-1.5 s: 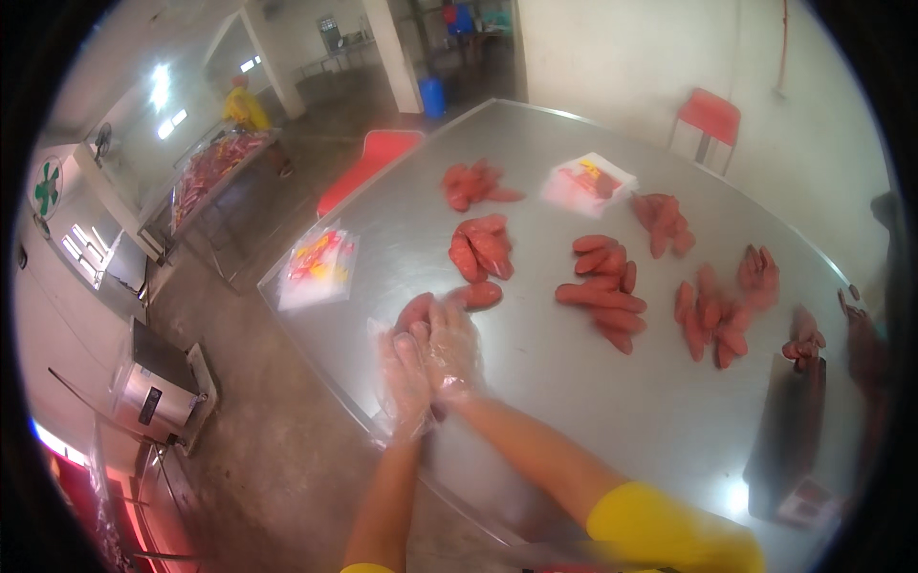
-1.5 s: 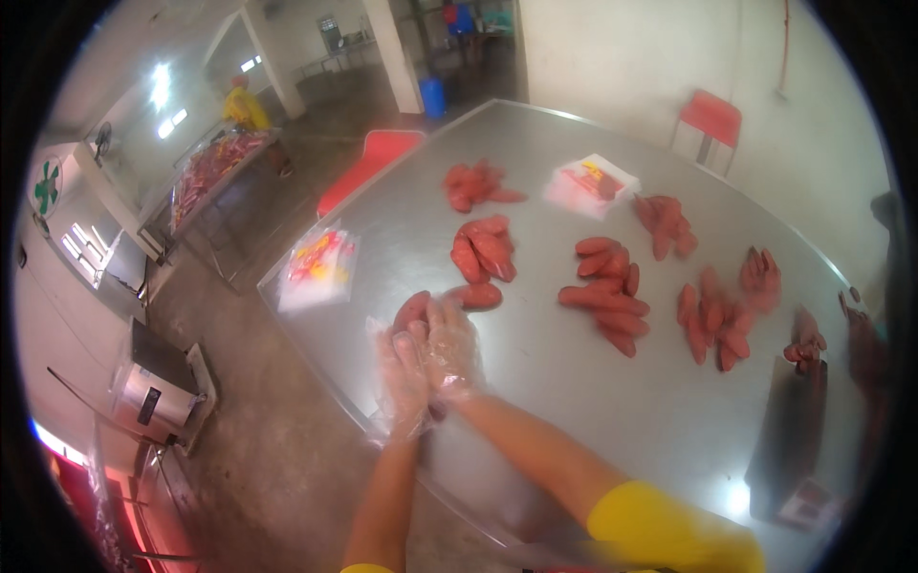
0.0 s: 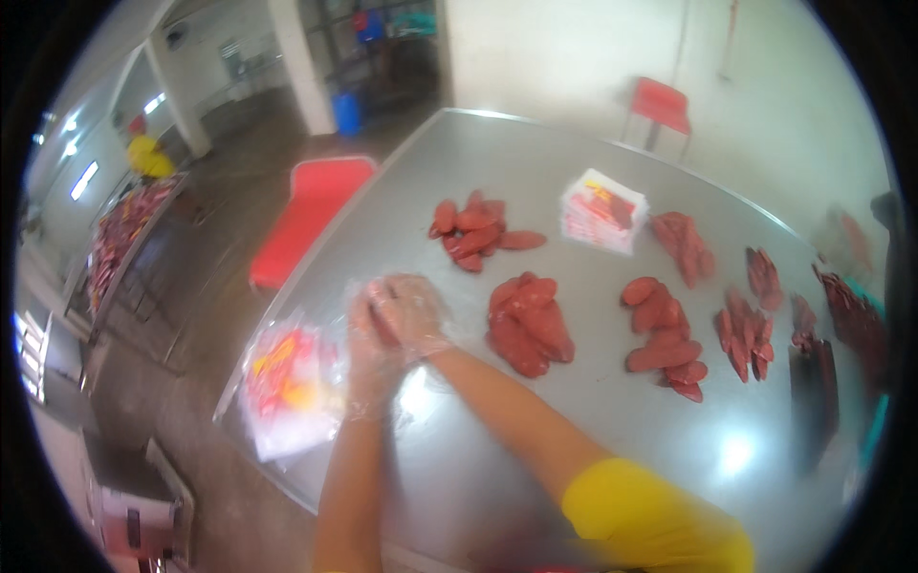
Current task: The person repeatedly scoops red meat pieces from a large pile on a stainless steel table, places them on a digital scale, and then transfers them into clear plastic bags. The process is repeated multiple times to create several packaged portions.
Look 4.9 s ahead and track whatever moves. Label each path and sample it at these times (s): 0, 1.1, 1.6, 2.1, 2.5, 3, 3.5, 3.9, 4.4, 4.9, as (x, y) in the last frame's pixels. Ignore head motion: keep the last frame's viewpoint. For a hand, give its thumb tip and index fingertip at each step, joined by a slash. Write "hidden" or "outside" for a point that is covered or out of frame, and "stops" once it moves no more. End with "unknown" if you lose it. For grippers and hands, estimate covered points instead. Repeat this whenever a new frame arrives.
oval red meat slice: hidden (848, 408) (848, 408) (849, 387) (858, 393) stops
long red meat slices: hidden hidden hidden hidden hidden hidden (860, 357) (843, 383) stops
left hand: (427, 339)/(369, 290) (765, 533)/(754, 542) (799, 510)/(803, 492) (781, 527)/(777, 522) (790, 523)/(783, 520) (783, 526)/(781, 524) (791, 523)/(789, 523) (794, 520)/(791, 519) (813, 514)/(805, 517) (797, 534)/(793, 532)

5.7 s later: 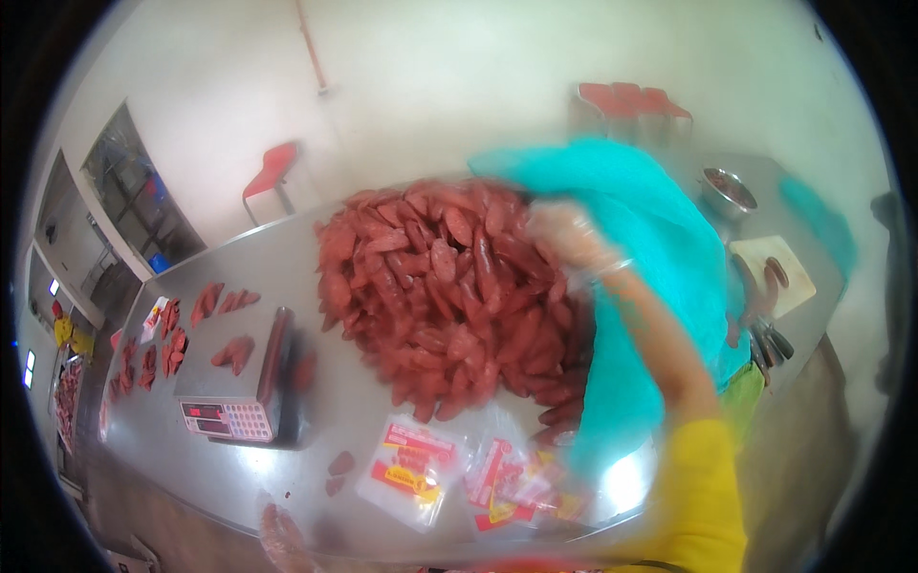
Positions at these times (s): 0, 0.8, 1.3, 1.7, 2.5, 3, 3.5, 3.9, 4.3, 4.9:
oval red meat slice: hidden hidden (243, 335) (225, 368) (225, 368) (225, 368) (225, 368) (225, 368) (225, 368) hidden
left hand: (280, 519)/(269, 511) (294, 556)/(281, 548) (236, 517)/(225, 505) (220, 502)/(217, 494) (214, 493)/(221, 502) (204, 486)/(214, 505) (212, 491)/(215, 494) (224, 502)/(220, 495) stops
right hand: (545, 228)/(552, 222) (466, 279)/(449, 263) (239, 351)/(247, 334) (249, 335)/(266, 325) (359, 302)/(356, 268) (249, 327)/(260, 319) (349, 273)/(360, 243) (334, 328)/(338, 318) (254, 295)/(267, 307) (372, 349)/(384, 346)

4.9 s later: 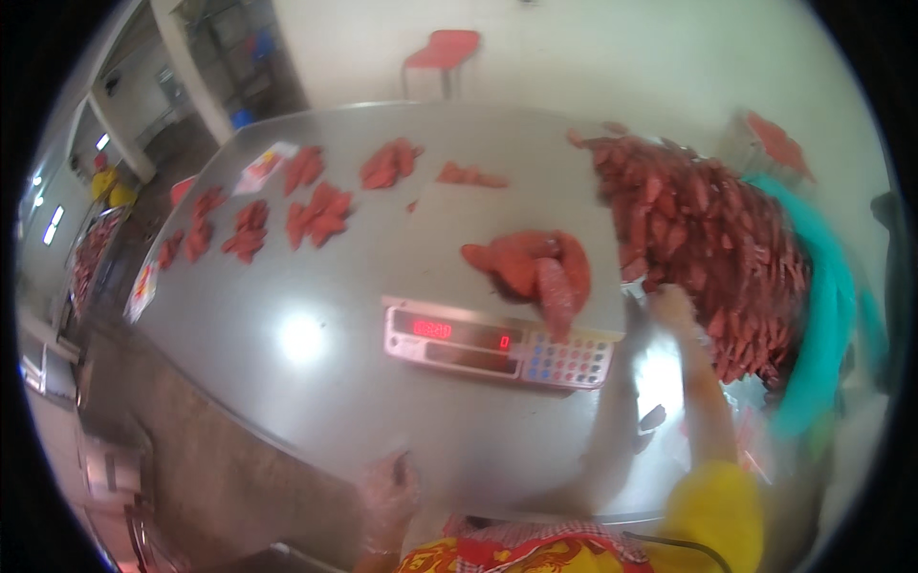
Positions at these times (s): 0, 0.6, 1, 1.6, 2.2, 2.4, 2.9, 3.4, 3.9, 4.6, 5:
bunch of red meat slices: hidden hidden hidden hidden hidden hidden hidden (545, 266) (545, 266) (545, 266) (494, 260)
long glossy red meat slice: (555, 298) (555, 298) (555, 298) (555, 298) (555, 298) (554, 282) (591, 290) hidden hidden hidden hidden
oval red meat slice: hidden hidden (691, 280) (606, 267) (606, 267) (606, 267) (606, 267) (606, 267) (606, 267) hidden hidden
left hand: (407, 466)/(402, 453) (409, 464)/(404, 452) (409, 463)/(403, 450) (407, 463)/(401, 452) (409, 463)/(402, 451) (408, 465)/(402, 451) (402, 460)/(394, 450) (411, 464)/(404, 453) (409, 463)/(405, 452) (333, 366)/(333, 365) (373, 248)/(401, 252)
right hand: (649, 295)/(653, 295) (663, 282)/(660, 279) (686, 272)/(688, 270) (676, 245)/(662, 257) (622, 261)/(623, 257) (559, 291)/(577, 257) (599, 278)/(603, 259) (627, 294)/(636, 294) (666, 235)/(653, 249) (591, 252)/(624, 218) (511, 256)/(540, 218)

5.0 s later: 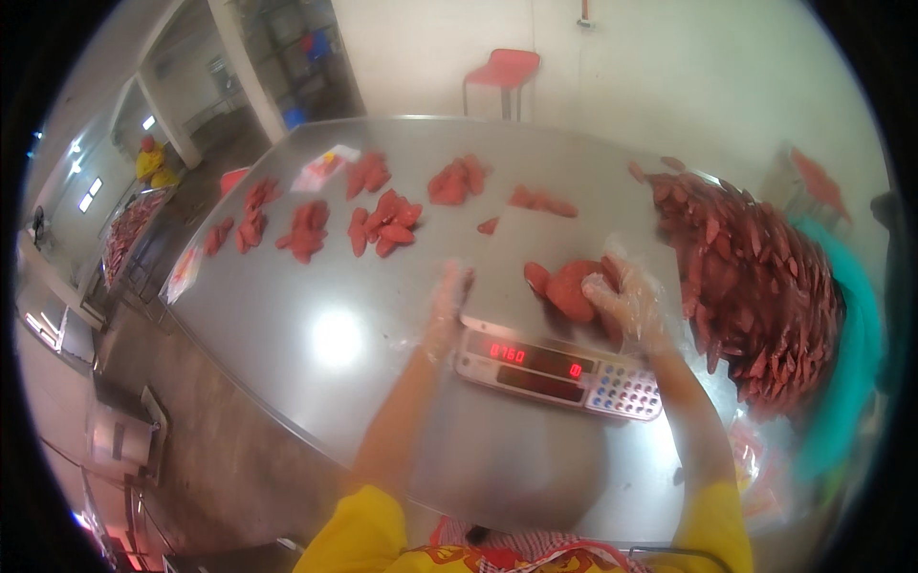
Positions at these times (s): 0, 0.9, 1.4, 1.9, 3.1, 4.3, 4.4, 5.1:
bunch of red meat slices: (577, 291) (407, 296) (409, 308) stops
oval red meat slice: hidden hidden (704, 329) (698, 316) (627, 311) stops
oval red meat slice: hidden hidden hidden hidden (669, 331) (587, 291) stops
oval red meat slice: hidden hidden hidden hidden hidden (707, 311) (699, 313) (685, 308)
left hand: (445, 264)/(469, 271) (412, 285)/(424, 273) (360, 299)/(356, 280) (460, 473)/(442, 444) (475, 481)/(453, 456) (471, 493)/(456, 469) (471, 491)/(456, 468) (478, 484)/(457, 460)
right hand: (587, 287)/(612, 252) (419, 286)/(433, 278) (715, 350)/(719, 341) (686, 326)/(688, 319) (668, 327)/(668, 312) (672, 297)/(670, 299) (671, 296)/(671, 295) (663, 328)/(665, 323)

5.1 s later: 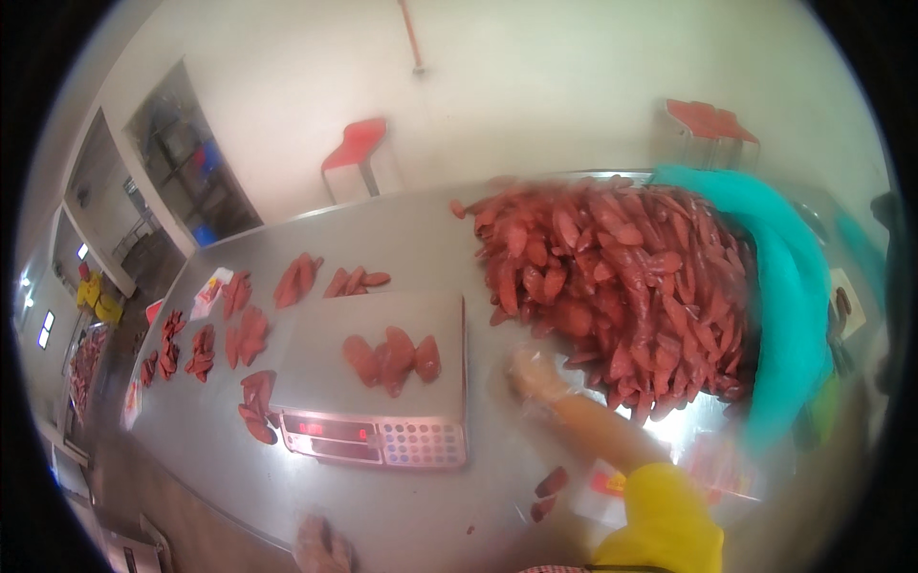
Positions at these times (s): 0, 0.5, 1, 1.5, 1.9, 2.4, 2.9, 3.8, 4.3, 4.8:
oval red meat slice: hidden hidden hidden (497, 267) (463, 277) (401, 336) (401, 336) (401, 336) hidden hidden
oval red meat slice: hidden hidden hidden hidden hidden hidden hidden (444, 299) (398, 272) (414, 302)
right hand: (508, 357)/(513, 351) (542, 271)/(549, 251) (530, 284)/(529, 254) (499, 281)/(502, 250) (457, 286)/(459, 270) (471, 239)/(473, 213) (510, 238)/(499, 227) (442, 291)/(438, 275) (388, 281)/(393, 266) (401, 285)/(407, 287)

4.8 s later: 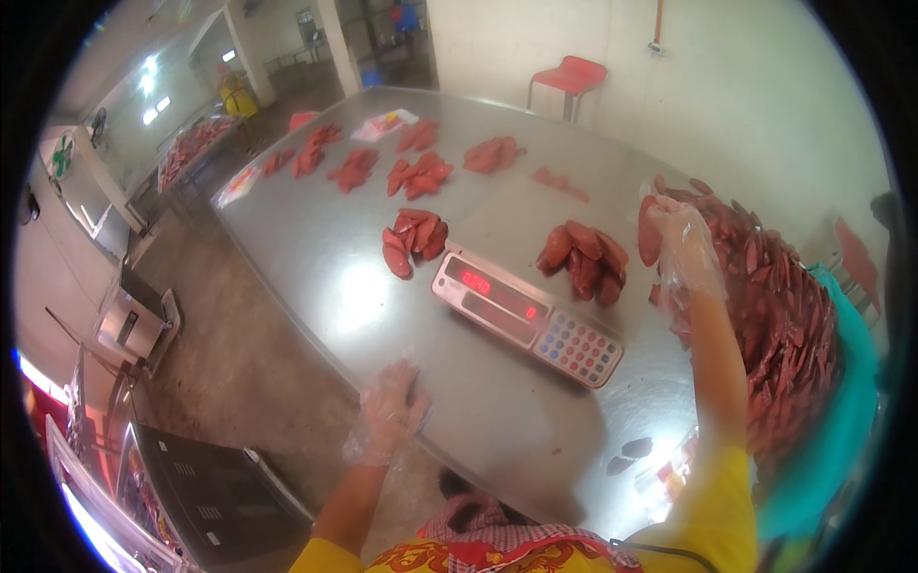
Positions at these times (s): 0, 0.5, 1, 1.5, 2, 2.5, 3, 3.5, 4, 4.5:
clear printed plastic bag: hidden hidden hidden hidden hidden hidden (681, 477) (677, 466) (530, 386) (447, 391)
oval red meat slice: (650, 231) (635, 250) hidden hidden hidden hidden hidden hidden hidden hidden
left hand: (424, 397)/(412, 370) (422, 397)/(412, 370) (422, 396)/(411, 370) (421, 397)/(410, 372) (422, 398)/(410, 371) (419, 396)/(401, 364) (514, 449)/(536, 439) (578, 447)/(583, 435) (474, 338)/(523, 374) (426, 359)/(421, 336)
right hand: (652, 211)/(648, 216) (643, 229)/(641, 233) (592, 209)/(599, 207) (583, 227)/(586, 225) (646, 200)/(650, 192) (708, 318)/(704, 320) (709, 494)/(726, 477) (682, 480)/(695, 465) (545, 441)/(547, 403) (580, 239)/(588, 236)

